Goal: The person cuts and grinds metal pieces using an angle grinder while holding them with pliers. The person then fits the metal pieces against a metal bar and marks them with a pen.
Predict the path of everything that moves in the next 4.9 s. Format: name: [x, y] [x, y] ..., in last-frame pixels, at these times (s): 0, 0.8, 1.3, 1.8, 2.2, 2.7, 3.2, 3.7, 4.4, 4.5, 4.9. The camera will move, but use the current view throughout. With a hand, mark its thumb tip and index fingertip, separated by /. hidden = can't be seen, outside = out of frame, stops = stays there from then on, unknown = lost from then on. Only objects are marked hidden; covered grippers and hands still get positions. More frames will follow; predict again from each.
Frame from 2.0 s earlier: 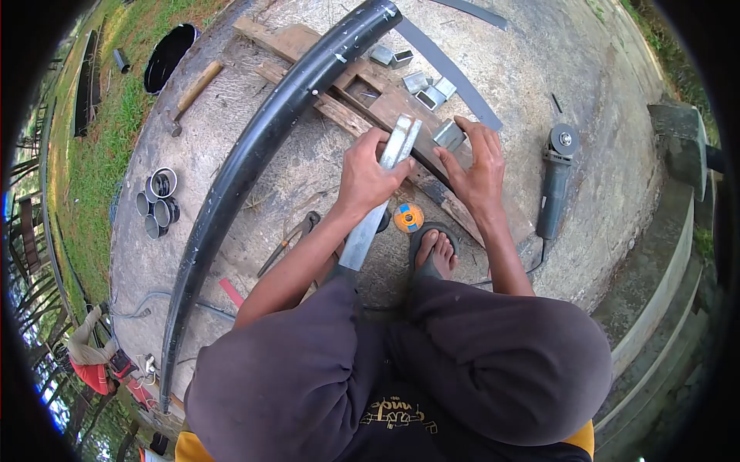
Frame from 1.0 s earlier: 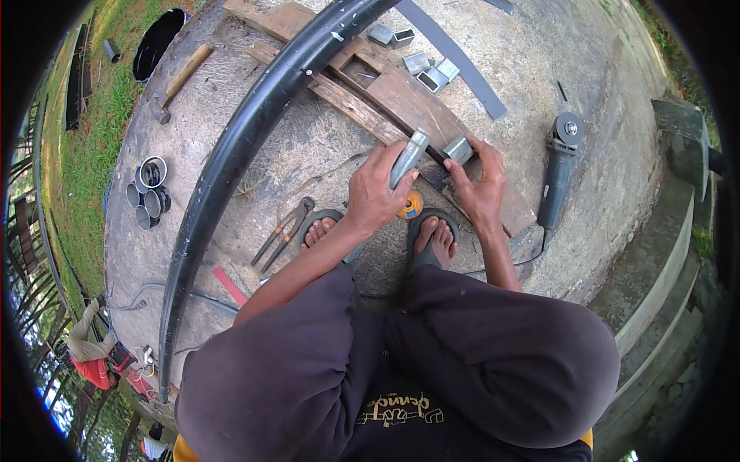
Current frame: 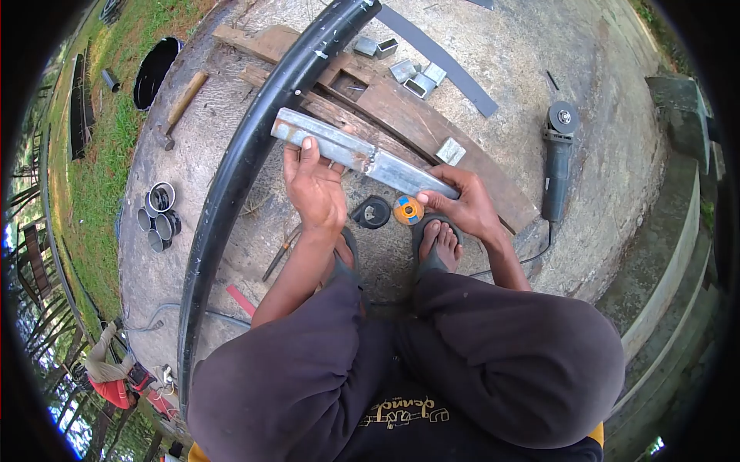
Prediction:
long galvanized metal tube: [365, 158] [339, 175] [344, 171] [385, 158] [388, 180] [382, 192] [382, 191] [387, 188] [387, 187] [385, 188] [384, 193]
short square metal tube piece: [451, 151] [451, 151] [446, 149] [427, 127] [419, 136] [407, 134] [410, 135] stops
left hand: [307, 139]/[304, 122] [301, 220]/[288, 211] [357, 184]/[348, 139] [400, 167]/[389, 122] [403, 183]/[388, 140] [385, 150]/[380, 118] [403, 137]/[427, 93] [402, 133]/[433, 95] [401, 134]/[439, 104] [402, 132]/[430, 117] [404, 133]/[425, 131]
right hand: [417, 200]/[422, 177] [386, 151]/[386, 114] [441, 165]/[451, 132] [419, 142]/[431, 108] [406, 148]/[414, 113] [405, 152]/[410, 114] [404, 157]/[420, 111] [407, 157]/[426, 130] [418, 184]/[434, 156] [416, 215]/[425, 189] [413, 224]/[408, 201]

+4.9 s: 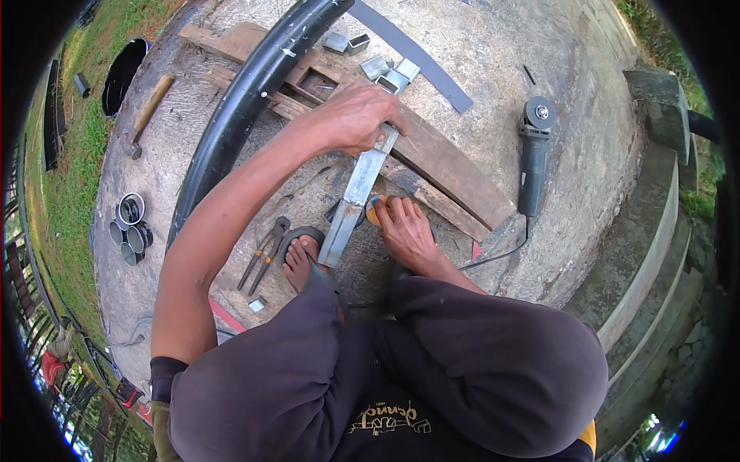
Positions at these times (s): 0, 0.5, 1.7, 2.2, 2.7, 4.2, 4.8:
short square metal tube piece: [386, 137] [387, 137] [389, 132] [390, 133] [388, 137] [277, 167] [272, 167]
small cutting disc with orange label: [376, 210] [373, 175] [353, 149] [353, 151] [361, 160] [380, 201] [380, 201]
angle grinder: [535, 156] [535, 156] [535, 156] [535, 156] [535, 156] [534, 151] [478, 165]
left hand: [376, 134]/[398, 130] [380, 135]/[399, 128] [378, 134]/[396, 130] [376, 133]/[395, 128] [376, 132]/[395, 127] [282, 173]/[271, 140] [460, 262]/[457, 223]
right hand: [387, 225]/[381, 202] [392, 191]/[391, 183] [372, 174]/[364, 162] [372, 174]/[364, 163] [381, 182]/[376, 172] [527, 140]/[546, 141] [449, 174]/[465, 134]

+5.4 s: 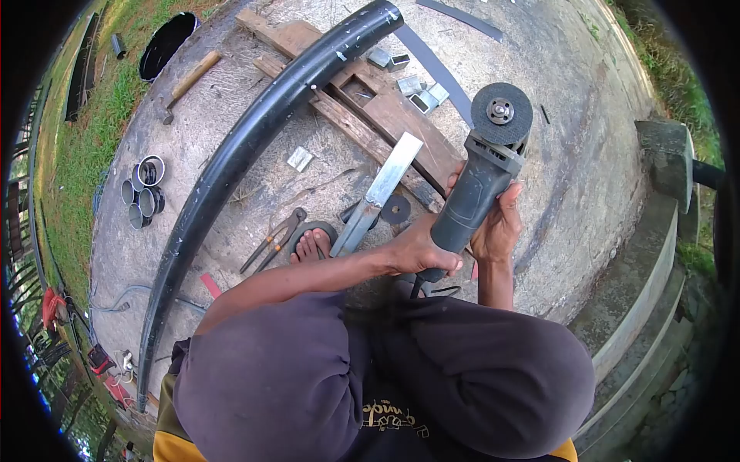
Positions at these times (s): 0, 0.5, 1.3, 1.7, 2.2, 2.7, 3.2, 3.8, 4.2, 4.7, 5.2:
long galvanized metal tube: [378, 195] [378, 195] [359, 163] stops
angle grinder: [480, 179] [483, 189] [472, 170] [465, 165] [462, 168] [461, 169] [462, 169] [461, 167] stops
left hand: [460, 267]/[457, 259] [447, 261]/[429, 230] [358, 179]/[361, 141] stops
right hand: [525, 183]/[473, 160] [473, 189]/[480, 174] [459, 190]/[477, 147] [454, 183]/[474, 142] [452, 185]/[472, 145] [452, 187]/[470, 147] [453, 189]/[474, 147] [455, 188]/[474, 147] [451, 190]/[475, 148] [452, 186]/[469, 145] [452, 183]/[476, 142]

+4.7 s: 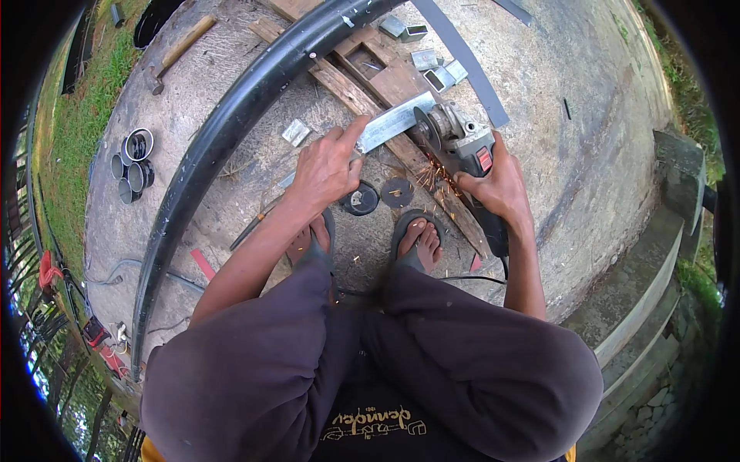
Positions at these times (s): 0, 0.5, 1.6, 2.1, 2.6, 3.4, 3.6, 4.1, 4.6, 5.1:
left hand: [354, 160]/[365, 116] [355, 161]/[364, 115] [357, 162]/[366, 117] [356, 162]/[366, 116] [356, 162]/[365, 115] [364, 147]/[360, 138] [353, 151]/[361, 133] stops
right hand: [462, 177]/[486, 133] [463, 174]/[493, 130] [459, 167]/[488, 124] [457, 166]/[488, 123] [456, 163]/[487, 120] [469, 179]/[496, 137] [470, 177]/[497, 135] [471, 172]/[491, 134] [469, 174]/[499, 130] [468, 171]/[500, 127]

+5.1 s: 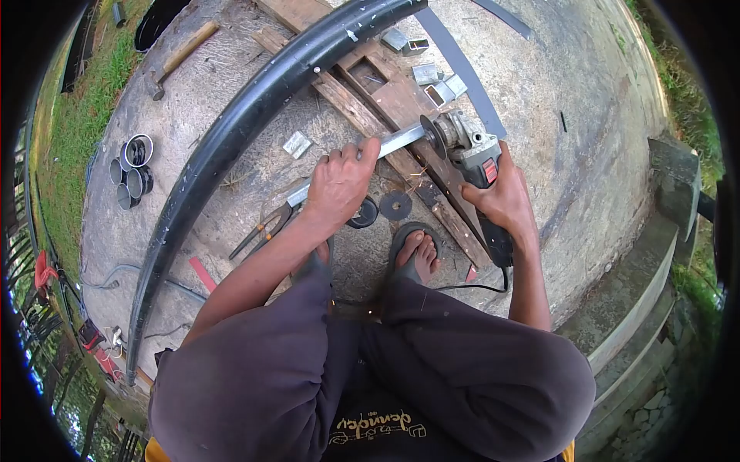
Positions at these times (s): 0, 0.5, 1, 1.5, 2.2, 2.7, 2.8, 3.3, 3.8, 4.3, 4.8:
angle grinder: [481, 171] [490, 184] [478, 173] [476, 172] [476, 174] [476, 175] [475, 174] [497, 185] [481, 179] [478, 176] [477, 174]
left hand: [356, 164]/[363, 150] [369, 181]/[351, 155] [359, 175]/[346, 155] [357, 175]/[346, 160] unknown
right hand: [466, 186]/[498, 142] [474, 199]/[500, 157] [464, 189]/[487, 145] [463, 186]/[488, 144] [464, 188]/[485, 146] [464, 189]/[488, 147] [464, 189]/[488, 148] [480, 196]/[497, 155] [469, 194]/[488, 157] [467, 193]/[492, 152] [466, 191]/[490, 150]

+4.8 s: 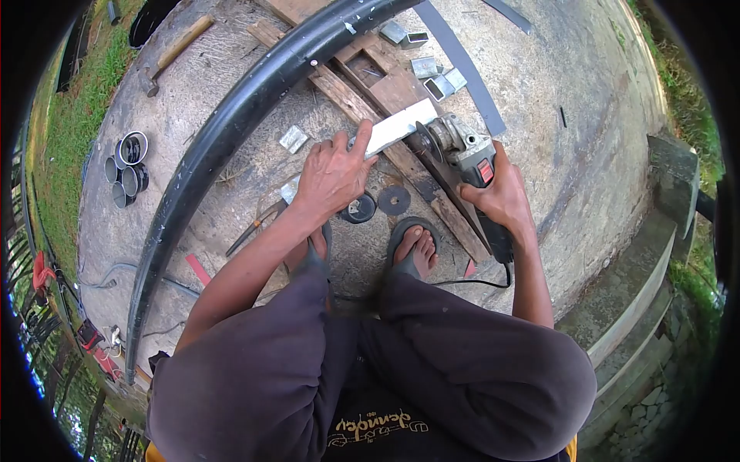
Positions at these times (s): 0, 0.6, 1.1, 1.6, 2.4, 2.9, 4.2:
long galvanized metal tube: [358, 148] [357, 147] [358, 150] [355, 152] [355, 151] [356, 149] [250, 166]
angle grinder: [476, 169] [475, 162] [477, 156] [477, 151] [475, 151] [473, 148] [488, 175]
left hand: [370, 160]/[366, 121] [369, 161]/[365, 122] [370, 159]/[366, 121] [369, 160]/[364, 121] [369, 160]/[365, 122] [368, 162]/[365, 122] [448, 276]/[450, 224]
right hand: [466, 186]/[489, 145] [464, 178]/[482, 134] [463, 177]/[489, 131] [461, 174]/[484, 129] [460, 173]/[486, 131] [458, 168]/[486, 129] [531, 185]/[486, 147]

